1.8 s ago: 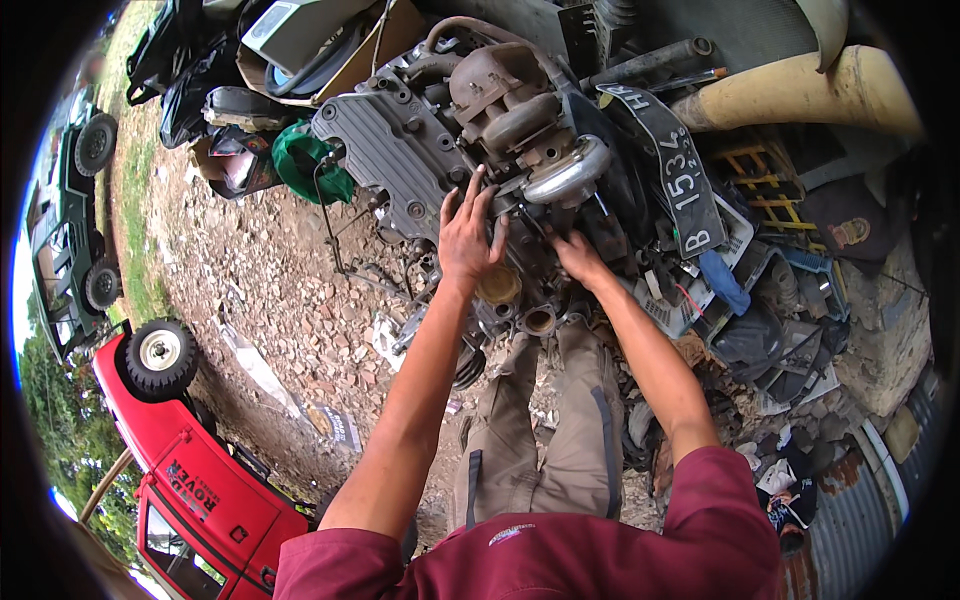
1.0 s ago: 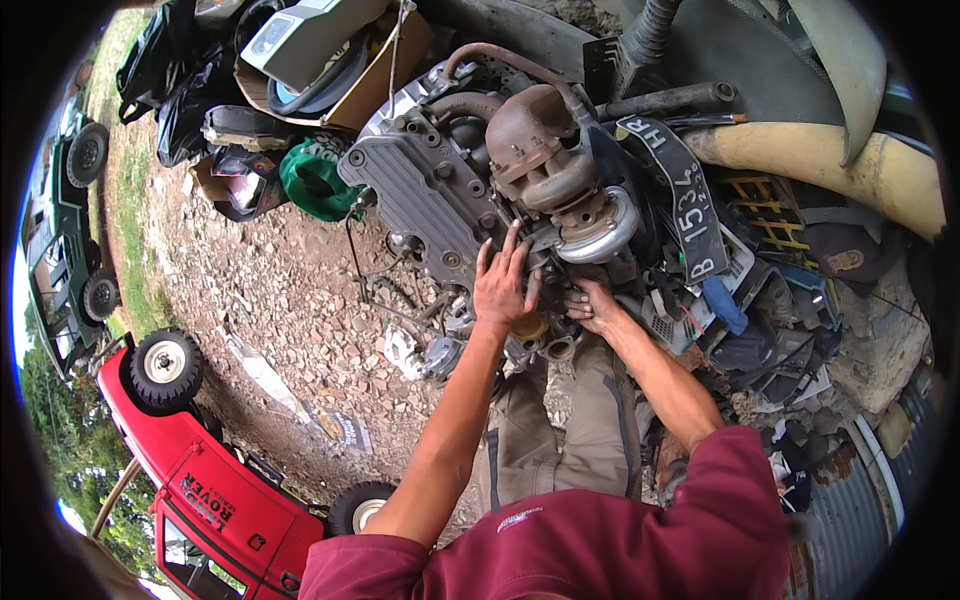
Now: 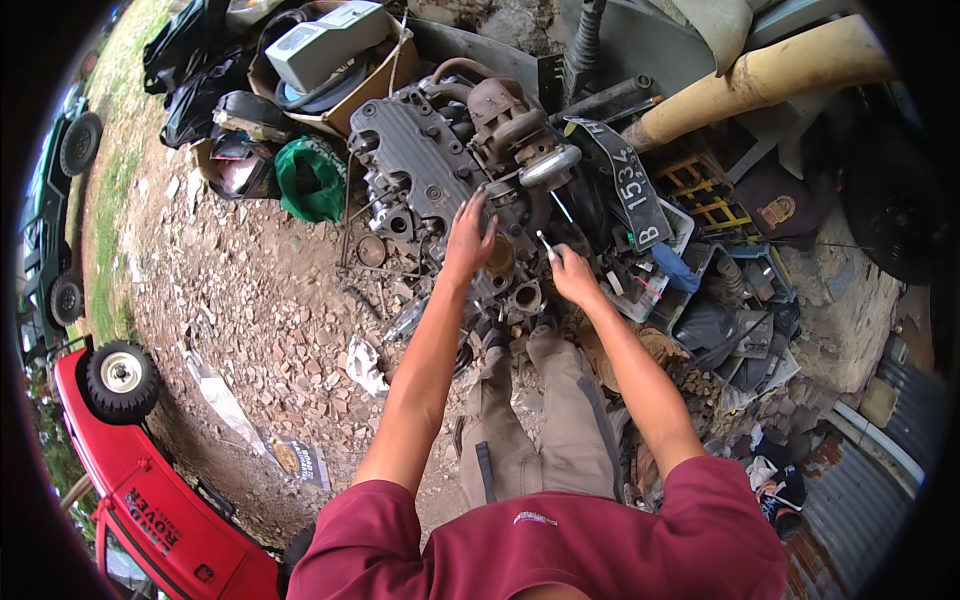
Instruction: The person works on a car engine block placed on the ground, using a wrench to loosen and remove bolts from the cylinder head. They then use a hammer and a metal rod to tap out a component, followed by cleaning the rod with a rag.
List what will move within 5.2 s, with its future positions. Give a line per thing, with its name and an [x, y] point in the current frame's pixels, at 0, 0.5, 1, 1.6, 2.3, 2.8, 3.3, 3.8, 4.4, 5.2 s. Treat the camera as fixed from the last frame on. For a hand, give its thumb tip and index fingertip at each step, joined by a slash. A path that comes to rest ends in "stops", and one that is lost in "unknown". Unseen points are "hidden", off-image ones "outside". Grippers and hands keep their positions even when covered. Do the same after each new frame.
small silver wrench: [547, 247] [479, 398] [440, 506] [275, 523] [186, 335] [248, 287] [296, 310] [372, 315] stops
large steel combination wrench: hidden [382, 300] [382, 300] [382, 300] [382, 300] [382, 300] [382, 300] [382, 300] [382, 300] [384, 277]
left hand: [497, 221]/[492, 200] [426, 439]/[420, 426] [438, 492]/[427, 481] [282, 514]/[278, 502] [186, 341]/[189, 328] [222, 263]/[235, 260] [262, 241]/[268, 240] [370, 287]/[380, 286] [391, 278]/[402, 280] [378, 260]/[388, 259]
right hand: [553, 252]/[556, 251] [489, 401]/[491, 397] [454, 494]/[456, 483] [286, 509]/[290, 499] [212, 310]/[219, 306] [272, 303]/[278, 309] [299, 320]/[304, 322] [371, 336]/[375, 337] [397, 317]/[402, 314] [391, 298]/[399, 292]

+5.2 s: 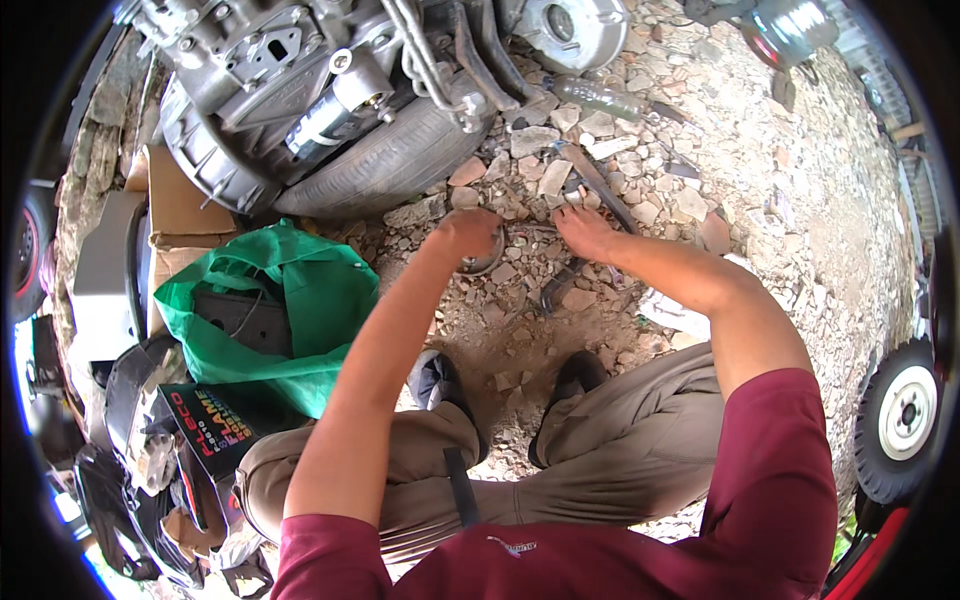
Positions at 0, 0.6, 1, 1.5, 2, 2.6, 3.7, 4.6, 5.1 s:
large steel combination wrench: [528, 223] [473, 204] [323, 252] [150, 12] hidden hidden [151, 5] hidden [131, 21]
left hand: [494, 239]/[495, 224] [449, 195]/[445, 171] [298, 231]/[286, 244] [186, 22]/outside unknown
right hand: [572, 232]/[561, 213] [503, 209]/[494, 192] [415, 256]/[415, 233] unknown

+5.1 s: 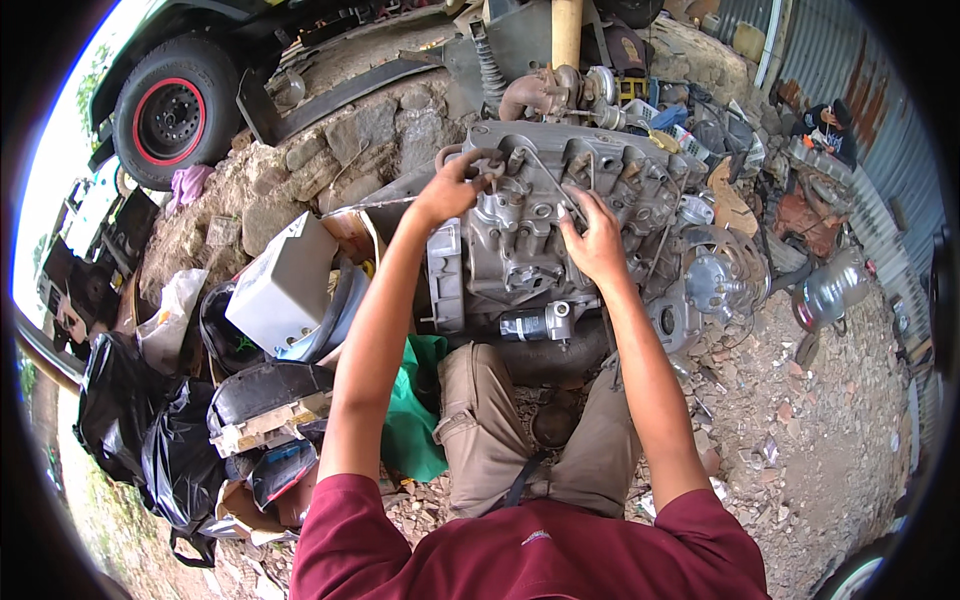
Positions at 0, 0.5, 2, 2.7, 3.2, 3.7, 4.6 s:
large steel combination wrench: [477, 180] [495, 160] [489, 156] [492, 194] [490, 167] stops
left hand: [496, 177]/[499, 154] [508, 169]/[514, 146] [499, 168]/[513, 149] [501, 185]/[501, 161] [509, 174]/[516, 144] stops

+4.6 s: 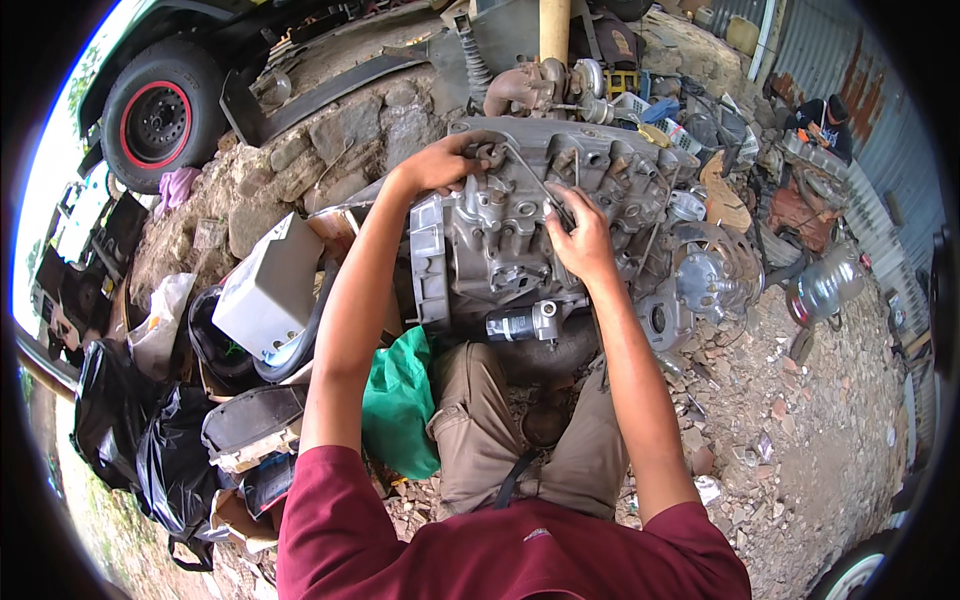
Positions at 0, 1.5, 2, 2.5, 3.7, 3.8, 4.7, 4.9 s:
large steel combination wrench: [470, 162] [462, 182] [467, 168] [467, 166] [482, 233] [478, 221] [471, 198] [464, 189]
left hand: [484, 170]/[494, 136] [486, 174]/[492, 143] [485, 169]/[500, 139] [484, 167]/[502, 144] [478, 183]/[473, 162] [466, 175]/[460, 157] [483, 148]/[485, 143] [479, 150]/[482, 145]

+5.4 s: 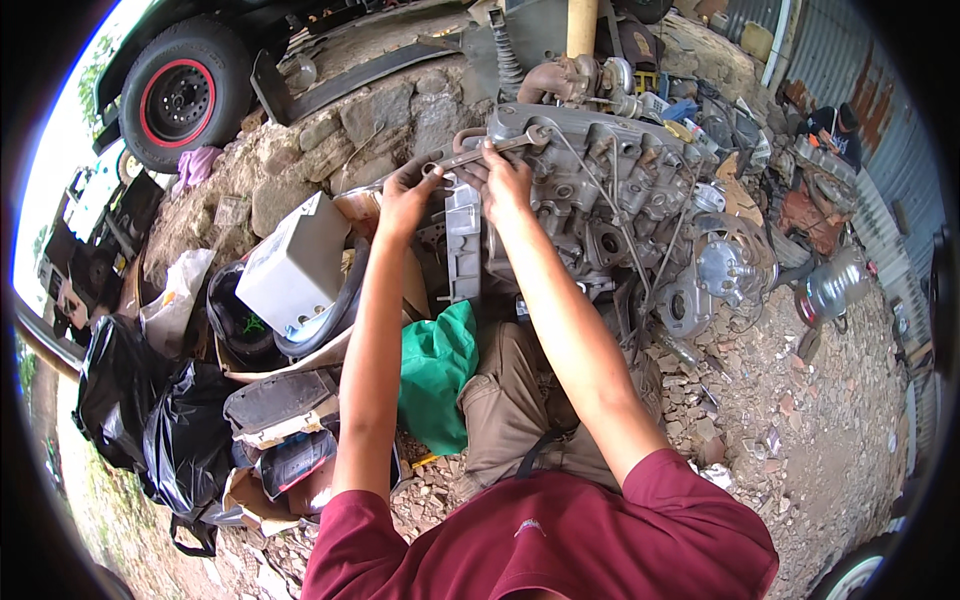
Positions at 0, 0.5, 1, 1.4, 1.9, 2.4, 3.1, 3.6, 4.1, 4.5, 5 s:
large steel combination wrench: [483, 153] [551, 193] [625, 134] [598, 142] [587, 158] [588, 133] [598, 129] [590, 133] [594, 92] [605, 143] [612, 147]
left hand: [438, 167]/[442, 160] [547, 243]/[544, 234] [530, 150]/[527, 128] [543, 146]/[539, 124] [539, 144]/[535, 124] [540, 144]/[531, 130] [542, 141]/[531, 129] [541, 142]/[531, 131] [547, 148]/[535, 129] [550, 143]/[538, 125] [527, 146]/[534, 124]
right hand: [490, 141]/[480, 143] [554, 168]/[544, 175] [621, 140]/[619, 126] [594, 147]/[591, 136] [588, 160]/[586, 150] [593, 137]/[582, 127] [584, 134]/[581, 122] [578, 137]/[572, 127] [583, 101]/[581, 88] [602, 135]/[616, 134] [603, 145]/[613, 157]

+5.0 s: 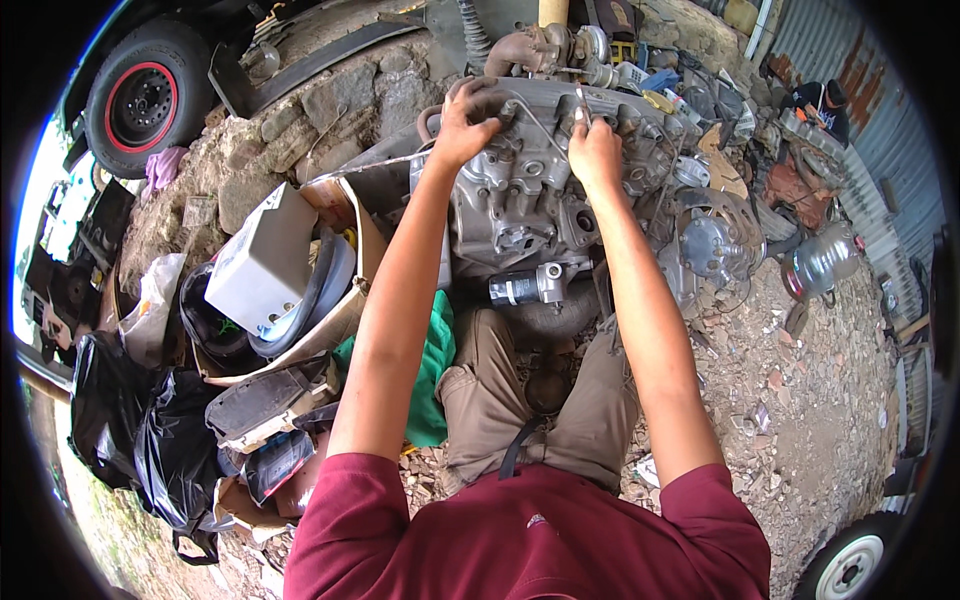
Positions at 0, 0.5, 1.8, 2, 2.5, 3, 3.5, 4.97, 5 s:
large steel combination wrench: [585, 118] [586, 117] [596, 112] [545, 105] [545, 109] [551, 125] [551, 122] [645, 156] [652, 167]
left hand: [491, 121]/[498, 98] [493, 124]/[496, 96] [512, 120]/[503, 102] [515, 121]/[505, 102] [515, 120]/[503, 104] [518, 114]/[499, 95] [514, 120]/[501, 96] [508, 149]/[498, 127] [507, 165]/[499, 146]
right hand: [575, 117]/[586, 130] [578, 120]/[584, 130] [578, 93]/[587, 102] [528, 103]/[537, 98] [530, 105]/[536, 101] [541, 124]/[547, 118] [540, 121]/[549, 120] [626, 138]/[611, 158] [625, 161]/[609, 184]

